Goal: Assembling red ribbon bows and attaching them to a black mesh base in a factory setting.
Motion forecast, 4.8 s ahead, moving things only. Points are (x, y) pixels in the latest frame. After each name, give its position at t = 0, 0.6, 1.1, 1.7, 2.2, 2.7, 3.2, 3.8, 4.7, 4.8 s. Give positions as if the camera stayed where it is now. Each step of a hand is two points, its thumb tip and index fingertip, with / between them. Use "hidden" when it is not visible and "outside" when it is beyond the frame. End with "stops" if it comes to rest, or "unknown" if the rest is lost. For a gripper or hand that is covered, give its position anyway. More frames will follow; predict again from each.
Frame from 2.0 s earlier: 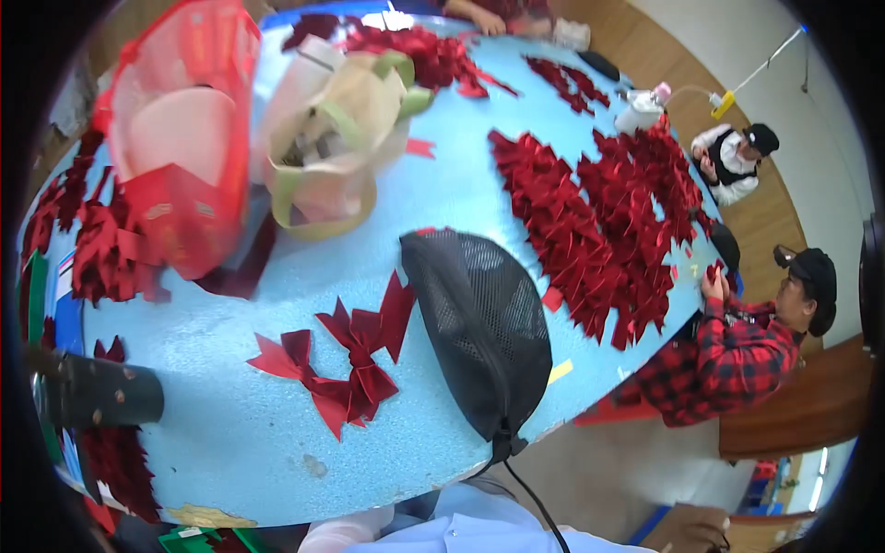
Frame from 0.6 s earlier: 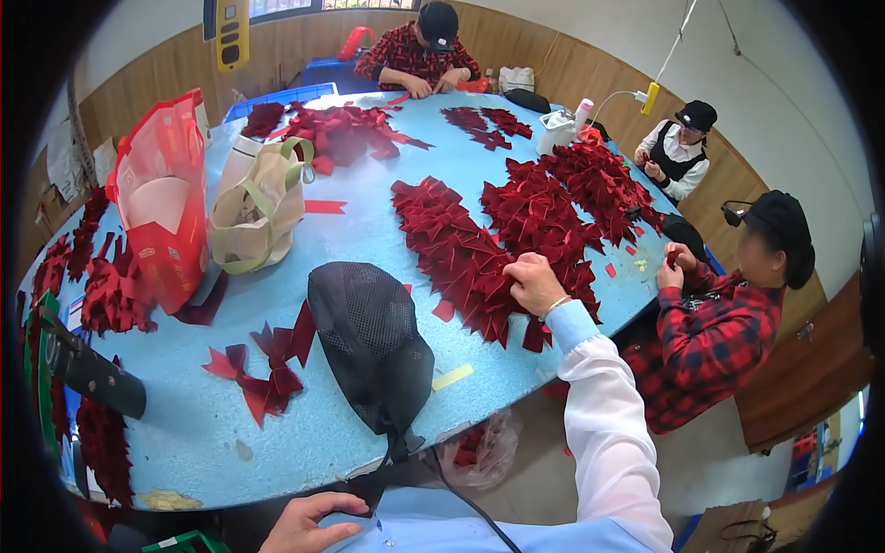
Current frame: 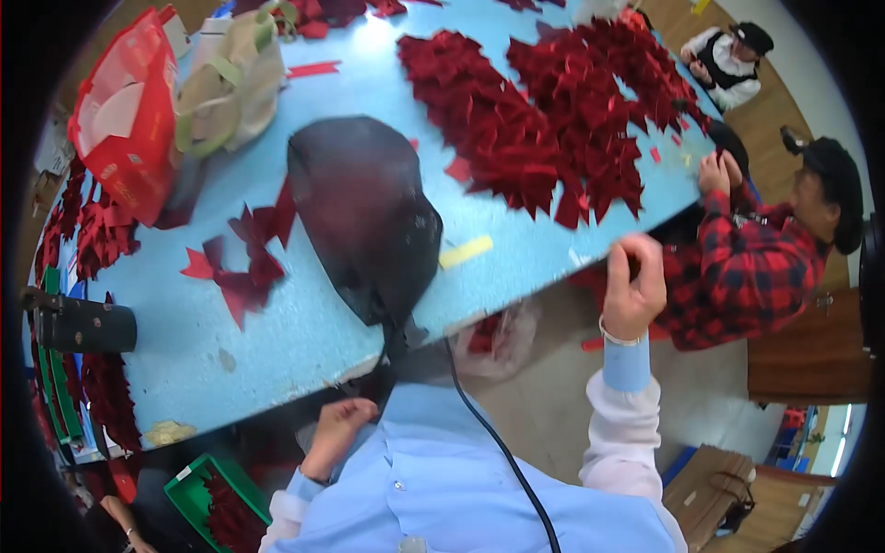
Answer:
dark red velvet ribbon bow: hidden hidden hidden hidden (536, 174) (511, 202) (375, 324) (361, 312) (368, 322) (364, 343)
left hand: (372, 409)/(379, 407) (319, 379)/(320, 373) (292, 478)/(290, 474) (412, 455)/(413, 444) (422, 449)/(434, 424) (439, 308)/(446, 282) (347, 327)/(353, 303) (308, 348)/(294, 304) (304, 363)/(279, 313) (309, 369)/(285, 320)
right hand: (594, 246)/(607, 239) (419, 369)/(426, 369) (372, 377)/(368, 370) (614, 364)/(606, 373) (558, 166)/(563, 148) (547, 204)/(539, 196) (425, 321)/(411, 289) (420, 299)/(408, 283) (416, 314)/(410, 295) (417, 332)/(409, 313)

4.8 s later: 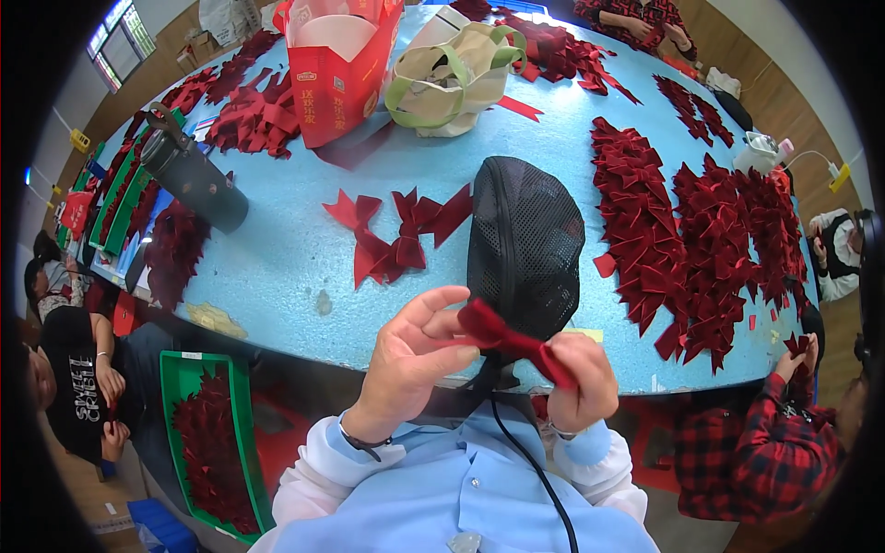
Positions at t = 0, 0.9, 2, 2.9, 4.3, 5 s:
dark red velvet ribbon bow: (517, 344) (505, 405) (493, 402) (494, 381) stops
left hand: (466, 340)/(463, 294) (468, 385)/(463, 357) (453, 355)/(446, 352) (445, 366)/(450, 325) (470, 336)/(476, 329) (467, 341)/(470, 361)
right hand: (553, 357)/(559, 340) (542, 420)/(536, 425) (516, 426)/(510, 433) (530, 374)/(529, 367) (532, 356)/(532, 338) (525, 356)/(530, 367)

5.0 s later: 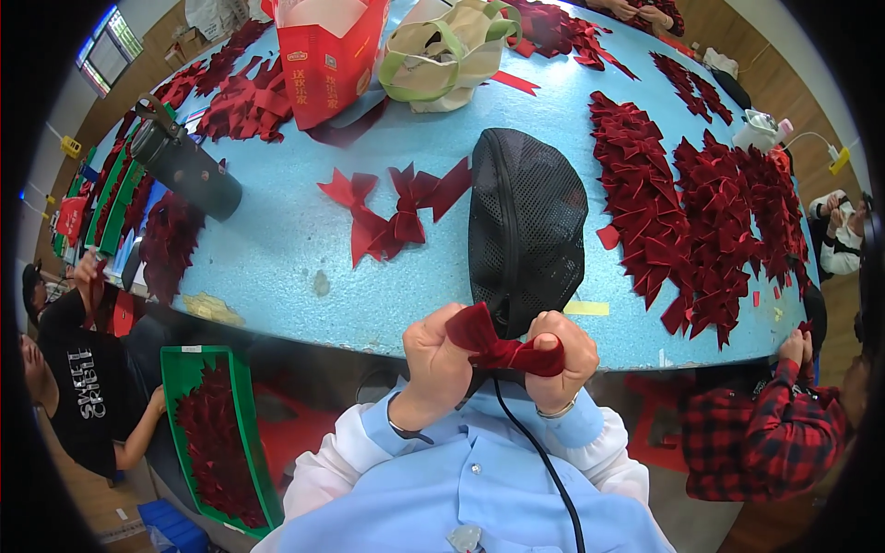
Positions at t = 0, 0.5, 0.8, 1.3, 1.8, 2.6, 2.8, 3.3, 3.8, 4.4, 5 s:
dark red velvet ribbon bow: (503, 353) (502, 334) (498, 336) (500, 334) (515, 349) (501, 363) (504, 356) (506, 352) (498, 356) (499, 361) (492, 355)
left hand: (473, 315)/(476, 338) (455, 296)/(470, 319) (448, 300)/(463, 323) (454, 304)/(470, 319) (485, 356)/(496, 308) (487, 375)/(490, 349) (476, 364)/(481, 323) (466, 347)/(468, 306) (462, 343)/(468, 307) (484, 334)/(484, 332) (455, 320)/(452, 348)
right hand: (534, 330)/(539, 342) (547, 306)/(534, 316) (541, 307)/(535, 304) (542, 308)/(533, 303) (552, 315)/(548, 331) (531, 334)/(524, 330) (541, 332)/(534, 322) (547, 332)/(532, 313) (533, 336)/(533, 324) (516, 342)/(542, 349) (536, 324)/(534, 343)

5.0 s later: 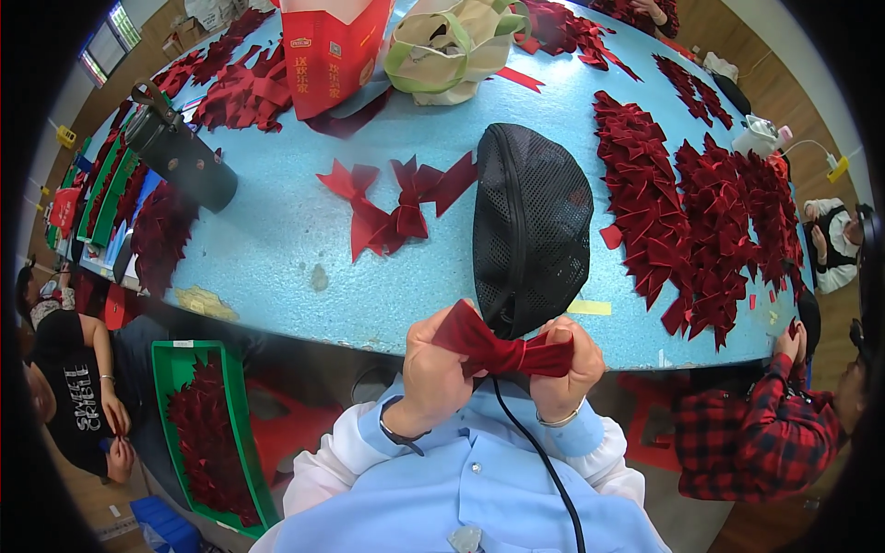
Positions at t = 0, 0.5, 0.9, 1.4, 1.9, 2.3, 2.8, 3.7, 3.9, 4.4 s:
dark red velvet ribbon bow: (506, 355) (504, 357) (495, 351) (521, 368) (515, 389) (514, 389) (526, 382) (522, 361) (536, 345) (543, 322)
left hand: (470, 319)/(465, 347) (458, 335)/(447, 357) (441, 325)/(444, 341) (435, 397)/(449, 340) (506, 423)/(506, 406) (509, 412)/(508, 403) (522, 416)/(525, 402) (521, 384)/(536, 356) (503, 352)/(537, 331) (476, 345)/(478, 313)
right hand: (551, 324)/(547, 342) (550, 315)/(538, 334) (535, 307)/(535, 330) (556, 313)/(559, 343) (526, 359)/(544, 356) (548, 378)/(554, 341) (536, 336)/(534, 326) (598, 340)/(593, 295) (642, 361)/(621, 321) (576, 359)/(560, 339)

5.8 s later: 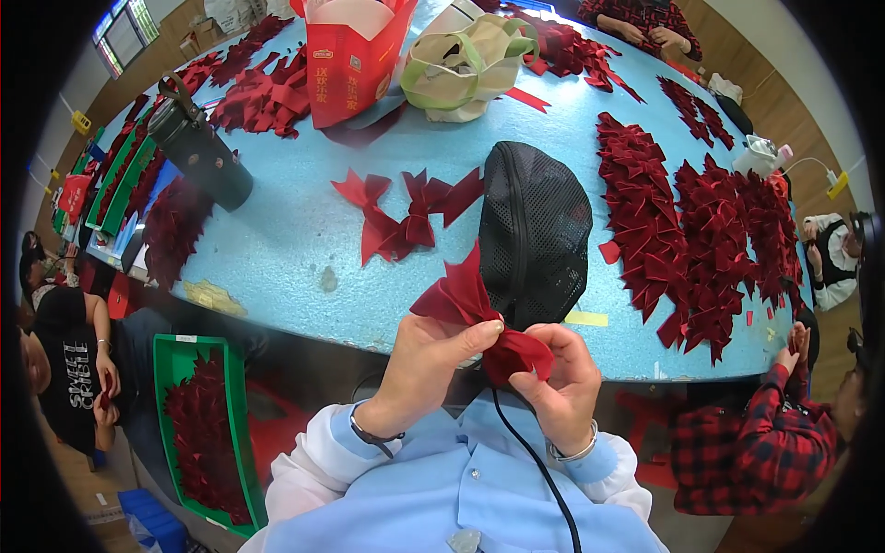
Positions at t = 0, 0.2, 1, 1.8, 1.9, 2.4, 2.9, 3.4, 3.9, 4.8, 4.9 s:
dark red velvet ribbon bow: (491, 336) (496, 338) (500, 330) (520, 371) (519, 372) (505, 364) (508, 354) (507, 344) stops
left hand: (490, 325)/(492, 315) (503, 331)/(508, 324) (489, 315)/(500, 324) (522, 364)/(528, 351) (527, 369)/(535, 357) (505, 359)/(510, 349) (508, 350)/(511, 338) (514, 349)/(509, 334) (501, 332)/(498, 321) (517, 351)/(519, 335) (513, 344)/(518, 329)
right hand: (522, 352)/(528, 337) (543, 334)/(544, 326) (558, 323)/(538, 336) (544, 327)/(544, 308) (536, 336)/(532, 319) (535, 320)/(528, 316) (529, 341)/(525, 335) (525, 339)/(522, 321) (531, 332)/(523, 304) (525, 319)/(519, 319) (537, 302)/(531, 298)

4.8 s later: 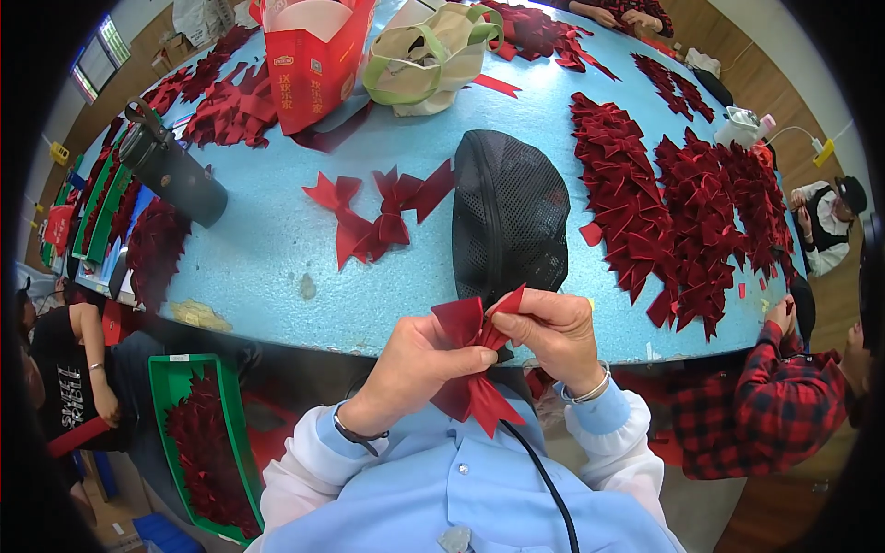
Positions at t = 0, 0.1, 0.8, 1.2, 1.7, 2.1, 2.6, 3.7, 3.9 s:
dark red velvet ribbon bow: (478, 358) (477, 353) (475, 352) (489, 353) (496, 344) (494, 345) (493, 364) (498, 358) (501, 358)
left hand: (491, 354)/(493, 337) (487, 347)/(492, 331) (488, 349)/(489, 333) (499, 356)/(497, 333) (491, 351)/(497, 328) (489, 357)/(495, 341) (506, 375)/(504, 359) (495, 382)/(491, 347) (488, 373)/(485, 354)
right hand: (498, 320)/(493, 320) (510, 302)/(503, 297) (535, 344)/(535, 345) (502, 351)/(505, 337) (520, 335)/(511, 331) (525, 335)/(512, 304) (566, 330)/(568, 307) (520, 348)/(525, 329) (522, 349)/(530, 326)

